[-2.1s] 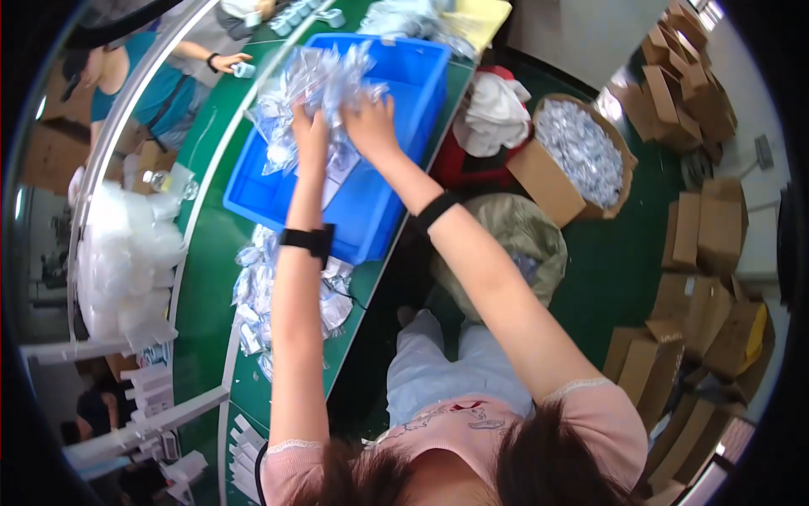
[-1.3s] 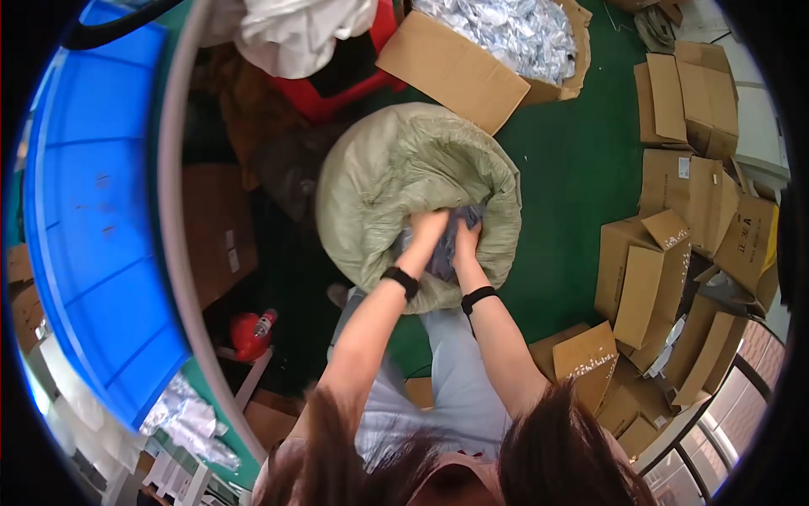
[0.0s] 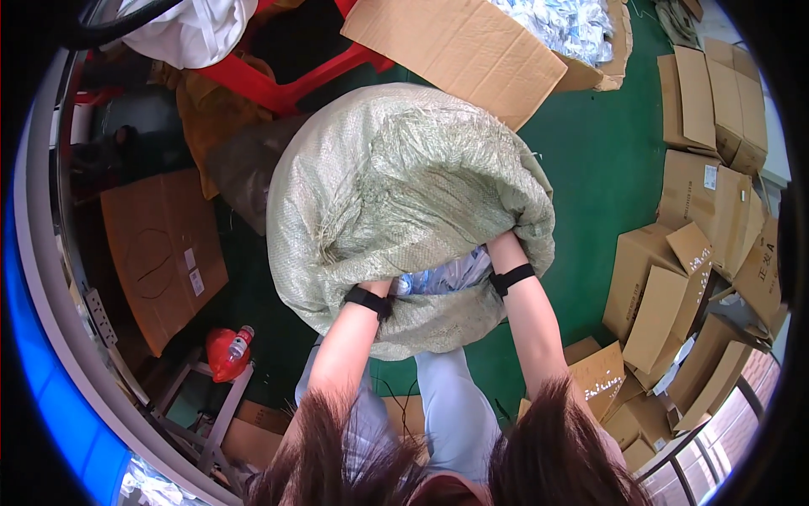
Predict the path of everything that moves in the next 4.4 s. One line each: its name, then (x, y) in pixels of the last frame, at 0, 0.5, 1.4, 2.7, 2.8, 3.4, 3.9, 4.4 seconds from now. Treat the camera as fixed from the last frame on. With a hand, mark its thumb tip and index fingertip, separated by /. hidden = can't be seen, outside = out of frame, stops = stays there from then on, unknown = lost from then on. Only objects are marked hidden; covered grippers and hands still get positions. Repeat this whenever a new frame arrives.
green woven sack: (411, 215) (411, 219) (354, 253) stops
bunch of clear accessory packets: (442, 273) (435, 296) (472, 378) hidden hidden hidden hidden hidden
left hand: (417, 235)/(406, 213) (451, 241)/(435, 216) (498, 401)/(481, 348) unknown
right hand: (480, 180)/(460, 172) (471, 205)/(454, 192) (516, 384)/(507, 341) unknown

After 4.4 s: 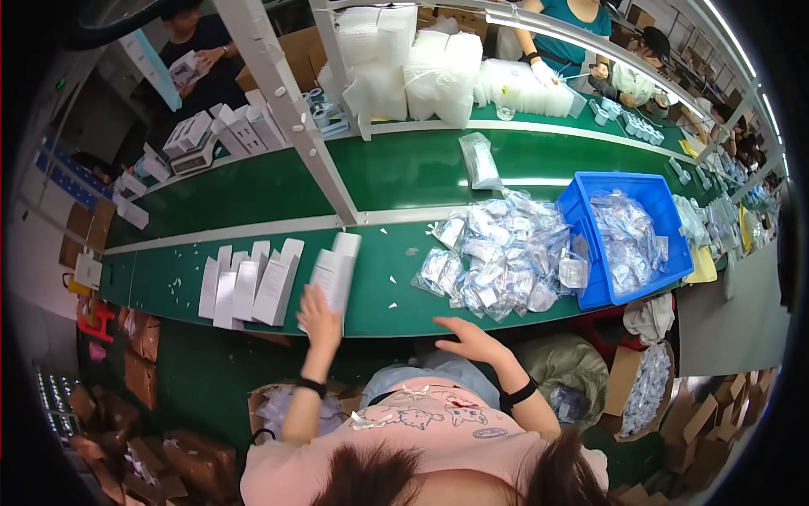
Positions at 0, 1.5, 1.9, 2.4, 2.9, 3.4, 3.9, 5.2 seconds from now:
bubble-wrapped handheld fan: (479, 162) (444, 201) (389, 253) (394, 253) hidden hidden hidden hidden
small clear accessory packet: hidden hidden hidden (441, 216) (384, 239) (396, 235) (404, 241) (397, 229)
white product box: (329, 281) (401, 213) (381, 235) (388, 239) (385, 232) (395, 232) (402, 238) (396, 230)
left hand: (340, 315)/(317, 286) (418, 244)/(391, 217) (403, 256)/(366, 237) (388, 249)/(378, 246) (382, 237)/(375, 238) (380, 242)/(370, 229) (305, 369)/(309, 343) unknown
right hand: (438, 346)/(435, 316) (455, 175)/(474, 167) (415, 228)/(415, 205) (449, 224)/(447, 215) (401, 249)/(399, 242) (409, 259)/(413, 212) (409, 264)/(406, 231) (406, 259)/(404, 227)

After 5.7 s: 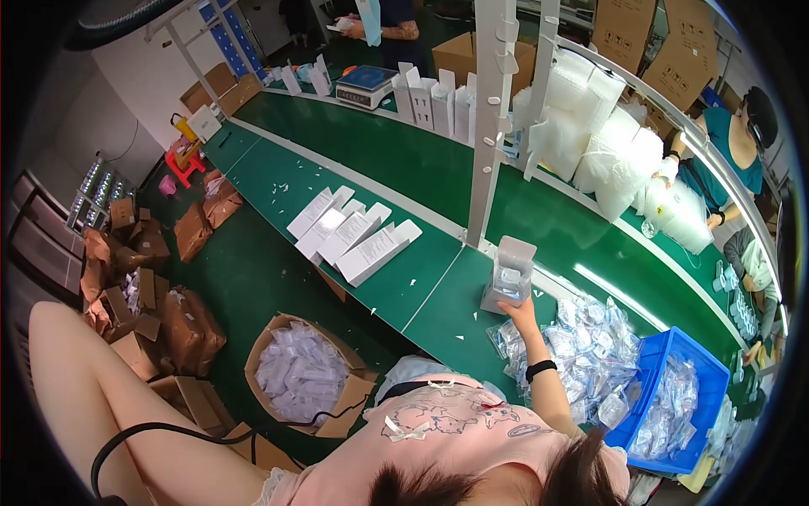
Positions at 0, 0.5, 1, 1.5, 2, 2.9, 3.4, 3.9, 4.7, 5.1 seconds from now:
green woven sack: (537, 487) (537, 487) (537, 487) (537, 487) (537, 487) (537, 487) (537, 487) (535, 501) (508, 481) (513, 479)
small clear accessory packet: (508, 280) (552, 226) (553, 192) hidden hidden hidden hidden hidden hidden hidden
white product box: (508, 277) (547, 226) (548, 191) hidden hidden hidden hidden hidden hidden hidden
white product box: (375, 253) (375, 253) (375, 253) (375, 253) (437, 267) (522, 279) stops
white product box: (351, 234) (351, 234) (351, 234) (351, 234) (408, 255) (402, 256) stops
white product box: (325, 231) (325, 231) (325, 231) (325, 231) (377, 251) stops
white product box: (312, 213) (312, 213) (312, 213) (312, 217) (362, 231) stops
right hand: (498, 306)/(517, 276) (528, 241)/(551, 230) (536, 202)/(562, 195) (465, 292)/(472, 279) (426, 282)/(456, 275) (508, 364)/(530, 347) (482, 438)/(495, 434) (489, 503)/outside (486, 492)/(489, 494) (503, 497)/(499, 492)

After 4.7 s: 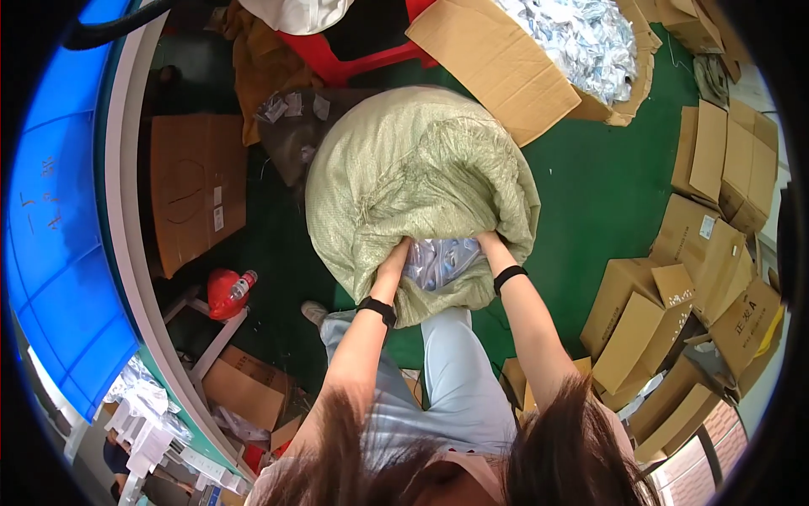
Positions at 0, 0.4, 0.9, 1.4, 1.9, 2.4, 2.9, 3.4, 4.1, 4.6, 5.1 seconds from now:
green woven sack: (421, 200) (415, 199) (416, 195) (410, 200) (399, 198) (399, 198) (399, 198) (399, 198) (399, 198) (399, 198) (403, 207)
bunch of clear accessory packets: (442, 259) (431, 270) (447, 267) (443, 280) (474, 262) (482, 289) (491, 374) hidden hidden hidden hidden
left hand: (410, 227)/(396, 215) (397, 224)/(389, 217) (399, 224)/(400, 222) (409, 225)/(411, 220) (449, 266)/(443, 239) (455, 332)/(443, 282) (448, 488)/(418, 386) unknown
right hand: (456, 220)/(464, 203) (451, 208)/(449, 204) (472, 193)/(453, 182) (459, 207)/(447, 203) (496, 248)/(472, 235) (500, 288)/(485, 265) unknown

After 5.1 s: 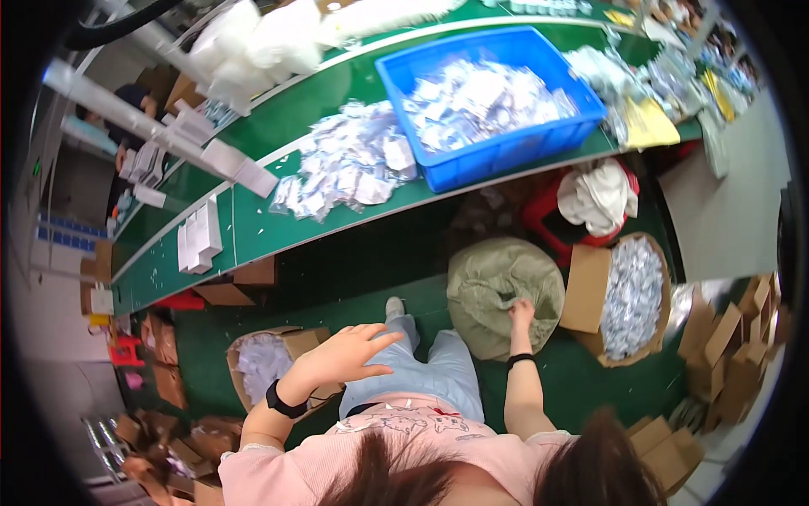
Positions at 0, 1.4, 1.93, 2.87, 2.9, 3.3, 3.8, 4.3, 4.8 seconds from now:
green woven sack: (504, 297) (484, 270) (484, 270) (484, 270) (484, 270) (484, 270) (484, 270) (484, 270) (518, 299)
small handful of clear accessory packets: hidden hidden hidden (338, 121) (340, 121) (324, 160) (284, 165) hidden hidden
left hand: (388, 370)/(398, 334) (284, 250)/(292, 222) (287, 219)/(284, 194) (256, 187)/(237, 170) (255, 188)/(236, 173) (243, 193)/(223, 181) (243, 186)/(222, 172) (304, 207)/(300, 185) (498, 316)/(499, 313)
right hand: (518, 303)/(518, 300) (454, 129)/(468, 109) (501, 119)/(509, 99) (334, 148)/(340, 121) (338, 138)/(345, 111) (326, 153)/(323, 144) (286, 167)/(283, 152) (424, 324)/(433, 320) (503, 318)/(510, 324)

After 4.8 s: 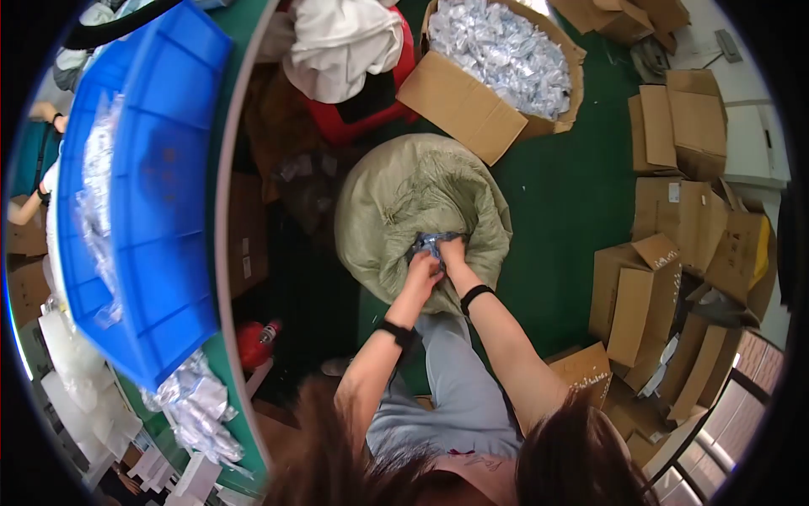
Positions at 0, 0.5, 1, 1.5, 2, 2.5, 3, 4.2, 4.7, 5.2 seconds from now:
bunch of clear accessory packets: hidden hidden hidden hidden hidden hidden hidden (474, 263) (506, 274) hidden
left hand: (433, 258)/(429, 250) (426, 222)/(424, 214) (427, 251)/(425, 242) (435, 251)/(431, 247) (428, 240)/(424, 236) (423, 217)/(418, 213) (422, 207)/(417, 203) (459, 267)/(453, 247) (501, 288)/(485, 249) unknown
right hand: (438, 238)/(450, 229) (477, 202)/(475, 197) (463, 230)/(451, 222) (491, 231)/(478, 225) unknown

